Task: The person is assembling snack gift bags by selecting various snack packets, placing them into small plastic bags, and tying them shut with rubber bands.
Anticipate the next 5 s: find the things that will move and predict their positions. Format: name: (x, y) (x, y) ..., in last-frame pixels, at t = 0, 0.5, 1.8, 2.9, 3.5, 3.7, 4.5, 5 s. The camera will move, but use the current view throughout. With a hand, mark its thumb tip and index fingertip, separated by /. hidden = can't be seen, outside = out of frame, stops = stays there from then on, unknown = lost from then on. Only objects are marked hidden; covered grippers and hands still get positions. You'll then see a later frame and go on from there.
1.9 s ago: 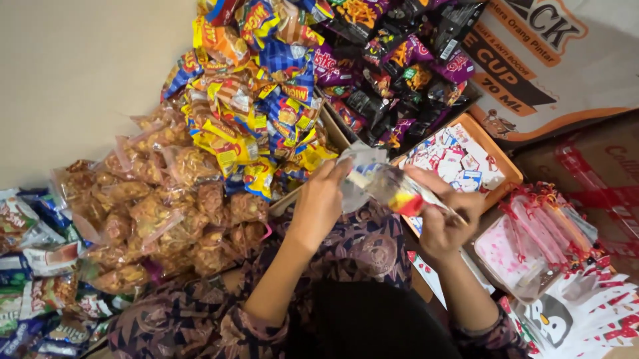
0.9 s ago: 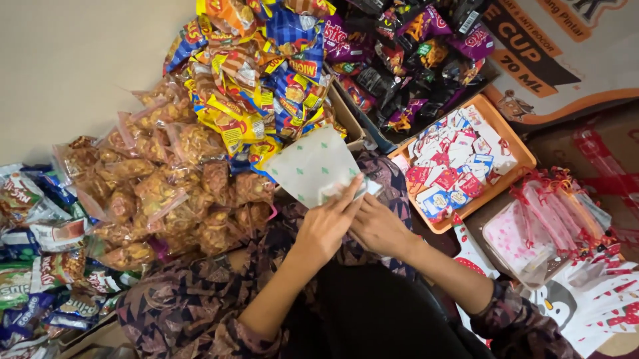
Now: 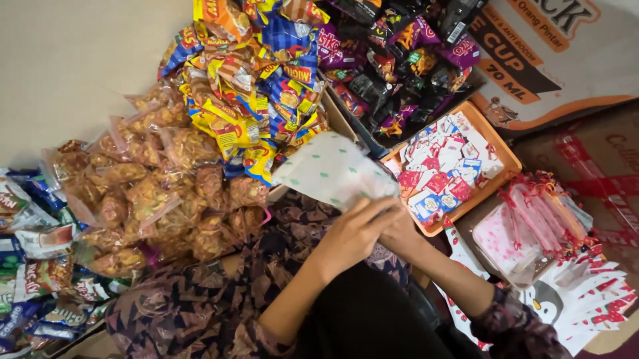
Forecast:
translucent green-patterned bag with black drawstring: (334, 172) (348, 166) (296, 197) (294, 179) (300, 173) (298, 173) (165, 263) outside
yellow and blue snack packet: (312, 128) (312, 128) (309, 140) (289, 191) hidden hidden (114, 297) outside
left hand: (379, 219)/(403, 208) (345, 219)/(359, 203) (273, 205)/(274, 170) (298, 203)/(298, 161) (306, 198)/(320, 177) (304, 198)/(315, 173) (155, 309)/(143, 277) outside
right hand: (377, 210)/(377, 210) (365, 210)/(366, 205) (322, 154)/(326, 137) (308, 189)/(295, 179) (317, 198)/(308, 196) (315, 193)/(310, 189) (229, 214)/(213, 211) (79, 285)/(50, 287)

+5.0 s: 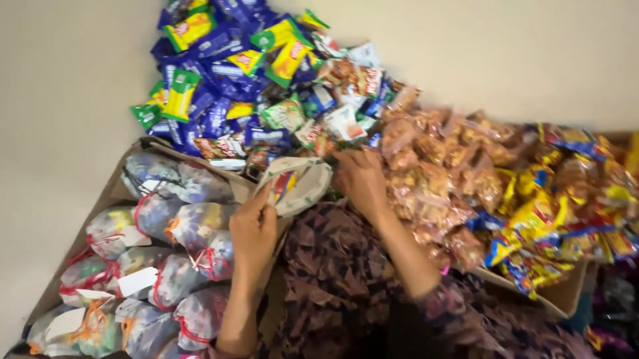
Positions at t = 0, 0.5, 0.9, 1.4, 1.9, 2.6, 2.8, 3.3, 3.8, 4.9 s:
translucent green-patterned bag with black drawstring: (295, 185) (292, 189) (292, 194) (283, 187) (242, 198) (247, 197) (263, 208) (296, 278) (416, 350) outside
brown, green and white snack packet: hidden (353, 110) (305, 190) (274, 191) (242, 193) (249, 190) (263, 192) (335, 277) outside hidden
blue Goriorio cookie packet: (268, 137) (268, 137) (268, 137) (268, 137) (268, 137) (281, 162) (275, 207) (311, 267) (416, 346) hidden
left hand: (268, 209)/(273, 182) (285, 216)/(274, 173) (291, 222)/(272, 176) (283, 228)/(282, 177) (239, 228)/(210, 183) (249, 223)/(226, 170) (270, 237)/(252, 178) (297, 307)/(308, 238) (384, 357)/(420, 324) (322, 290)/(334, 279)
right hand: (339, 169)/(334, 153) (361, 129)/(358, 100) (319, 199)/(304, 178) (289, 211)/(280, 196) (280, 140)/(270, 132) (281, 172)/(276, 159) (282, 207)/(278, 213) (329, 282)/(317, 271) (460, 358)/(463, 349) outside

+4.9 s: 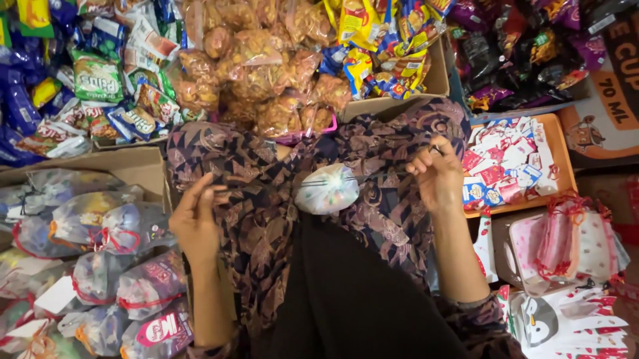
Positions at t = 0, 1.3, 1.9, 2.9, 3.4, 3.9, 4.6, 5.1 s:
translucent green-patterned bag with black drawstring: (327, 189) (428, 250) (441, 246) (418, 231) (416, 229) (415, 229) (422, 227) (424, 227)
red birthday gift tag: hidden hidden hidden (465, 157) (470, 145) hidden hidden hidden
left hand: (208, 190)/(211, 173) (436, 202)/(439, 210) (449, 200)/(453, 208) (420, 187)/(427, 191) (415, 188)/(423, 188) (415, 187)/(422, 187) (416, 187)/(424, 184) (425, 186)/(423, 194)
right hand: (430, 150)/(436, 143) (513, 193)/(518, 189) (538, 202)/(538, 200) (472, 163)/(492, 147) (439, 158)/(437, 158) (441, 165)/(442, 162) (435, 188)/(433, 182) (447, 179)/(442, 182)

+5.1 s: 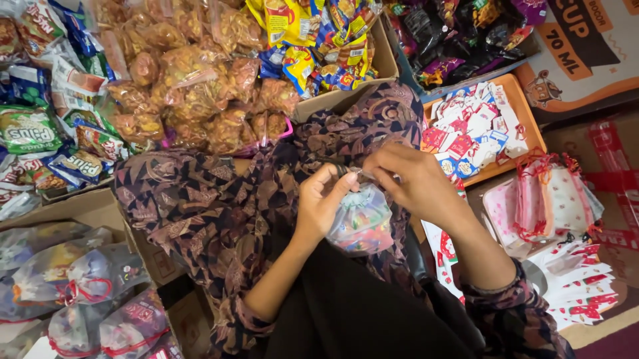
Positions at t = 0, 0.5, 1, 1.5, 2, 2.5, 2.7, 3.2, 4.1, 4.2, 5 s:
translucent green-patterned bag with black drawstring: (360, 219) (361, 225) (363, 224) (364, 226) (363, 228) (364, 225) (364, 224) (372, 228) (364, 223) (361, 221) (371, 224)
red birthday gift tag: hidden (367, 161) (358, 153) (360, 162) (362, 172) (364, 181) (374, 181) hidden hidden hidden (365, 184)
left hand: (356, 177)/(357, 185) (349, 173)/(351, 182) (358, 176)/(356, 185) (360, 179)/(358, 184) (366, 181)/(362, 192) (358, 175)/(363, 188) (350, 172)/(362, 172) (368, 196)/(373, 198) (363, 224)/(377, 205) (342, 219)/(368, 214) (377, 227)/(372, 226)
right hand: (372, 167)/(366, 172) (361, 196)/(359, 190) (360, 191)/(356, 170) (369, 190)/(369, 179) (369, 196)/(373, 185) (375, 191)/(376, 177) (393, 178)/(387, 172) (353, 178)/(348, 172) (379, 213)/(373, 219) (381, 206)/(371, 208) (391, 206)/(380, 207)

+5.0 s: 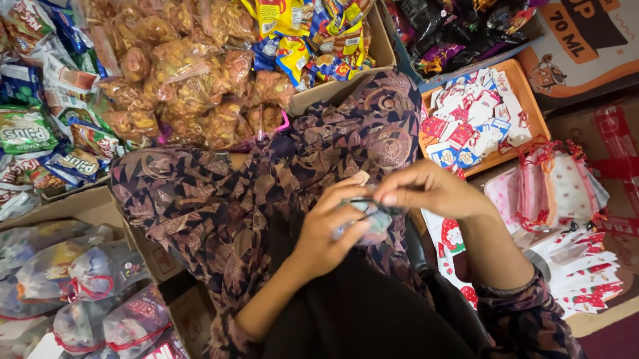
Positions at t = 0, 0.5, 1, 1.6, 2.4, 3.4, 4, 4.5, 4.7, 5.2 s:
translucent green-patterned bag with black drawstring: (365, 219) (354, 218) (357, 206) (356, 195) (354, 188) (209, 236) (281, 222) (118, 265) (78, 289) (32, 268)
red birthday gift tag: (359, 178) (344, 187) (348, 175) (352, 159) (378, 167) (224, 205) (294, 235) (132, 267) (85, 289) (3, 265)
left hand: (371, 222)/(367, 221) (335, 221)/(323, 230) (313, 216)/(321, 186) (348, 178)/(379, 158) (266, 233)/(255, 239) (268, 250)/(223, 224) (269, 227)/(265, 212) (62, 299)/(82, 261) (12, 335)/(26, 302) outside
right hand: (386, 200)/(375, 202) (387, 170)/(386, 159) (408, 156)/(402, 142) (415, 183)/(408, 173) (438, 159)/(433, 144) (223, 262)/(224, 265) (278, 87)/(275, 84) (364, 44)/(396, 39) (367, 49)/(398, 48) (372, 50)/(394, 45)

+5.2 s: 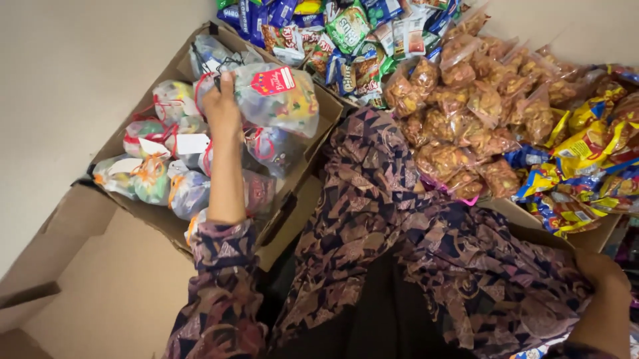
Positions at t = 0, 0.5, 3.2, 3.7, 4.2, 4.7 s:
red birthday gift tag: (273, 81) (286, 93) hidden hidden hidden hidden
left hand: (225, 75)/(237, 77) (250, 95)/(254, 94) (509, 258)/(530, 249) outside outside outside
right hand: (574, 246)/(588, 261) (587, 264)/(605, 282) outside outside outside outside

